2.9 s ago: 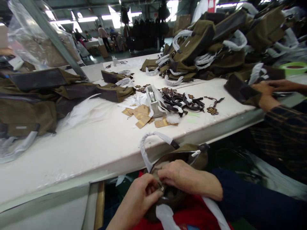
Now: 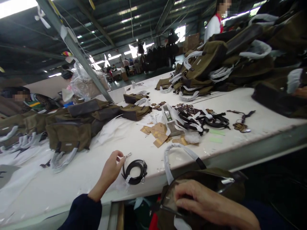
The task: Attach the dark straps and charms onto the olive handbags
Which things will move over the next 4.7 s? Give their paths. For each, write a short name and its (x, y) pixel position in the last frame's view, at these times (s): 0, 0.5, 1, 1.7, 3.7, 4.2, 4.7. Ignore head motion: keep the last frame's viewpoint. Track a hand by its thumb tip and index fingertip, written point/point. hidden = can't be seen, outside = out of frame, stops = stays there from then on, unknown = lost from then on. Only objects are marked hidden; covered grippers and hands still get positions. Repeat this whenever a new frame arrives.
olive handbag with white-wrapped handles: (199, 195) (200, 202) (202, 202) (206, 204) hidden hidden (208, 197)
coiled dark strap: (135, 172) (138, 184) (166, 194) (177, 201) hidden hidden (183, 209)
left hand: (125, 160)/(125, 160) (132, 156)/(131, 158) (169, 195)/(172, 188) (178, 206)/(183, 196) unknown
right hand: (178, 206)/(182, 212) (178, 206)/(184, 213) (183, 203)/(189, 210) (184, 205)/(189, 213) unknown

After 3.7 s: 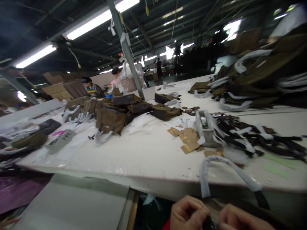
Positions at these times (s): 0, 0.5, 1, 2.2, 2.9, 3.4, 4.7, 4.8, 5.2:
coiled dark strap: hidden hidden outside outside outside outside (189, 227) (189, 228) (192, 225)

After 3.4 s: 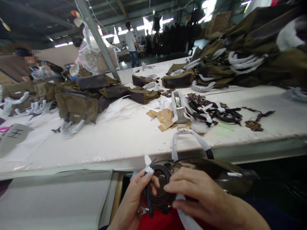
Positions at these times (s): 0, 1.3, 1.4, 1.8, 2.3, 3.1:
olive handbag with white-wrapped handles: (206, 182) (203, 178) (204, 179) (205, 178) (206, 178) (204, 190)
coiled dark strap: (158, 188) (159, 185) (160, 186) (162, 183) (165, 182) (211, 174)
left hand: (153, 171)/(158, 183) (159, 164)/(161, 168) (158, 164)/(161, 167) (159, 163)/(161, 166) (161, 163)/(164, 168) (216, 161)/(215, 162)
right hand: (176, 206)/(166, 193) (166, 186)/(161, 189) (168, 187)/(162, 188) (166, 183)/(168, 184) (170, 184)/(170, 186) (209, 202)/(212, 205)

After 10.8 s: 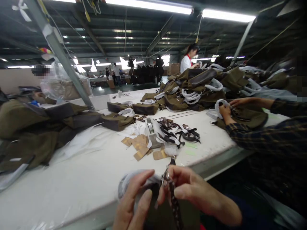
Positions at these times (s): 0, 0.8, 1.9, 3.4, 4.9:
olive handbag with white-wrapped handles: (166, 208) (167, 222) stops
brown charm with metal ring: (172, 195) (163, 220) (164, 220) outside outside
left hand: (147, 190)/(150, 178) (156, 214)/(155, 226) (160, 220)/outside (168, 228)/outside outside
right hand: (175, 195)/(171, 186) (168, 226)/(163, 220) (163, 209)/(163, 218) outside outside

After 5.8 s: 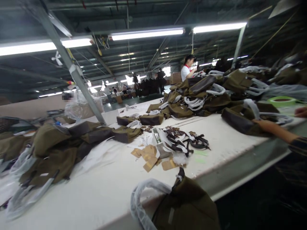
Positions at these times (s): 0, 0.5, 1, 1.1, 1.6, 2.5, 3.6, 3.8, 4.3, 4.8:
olive handbag with white-wrapped handles: (185, 208) (185, 208) (189, 212) (185, 218) (183, 209) (182, 229) outside outside outside outside
brown charm with metal ring: hidden hidden (188, 229) (184, 220) (174, 208) (175, 207) (171, 208) (169, 211) (185, 206) (185, 206)

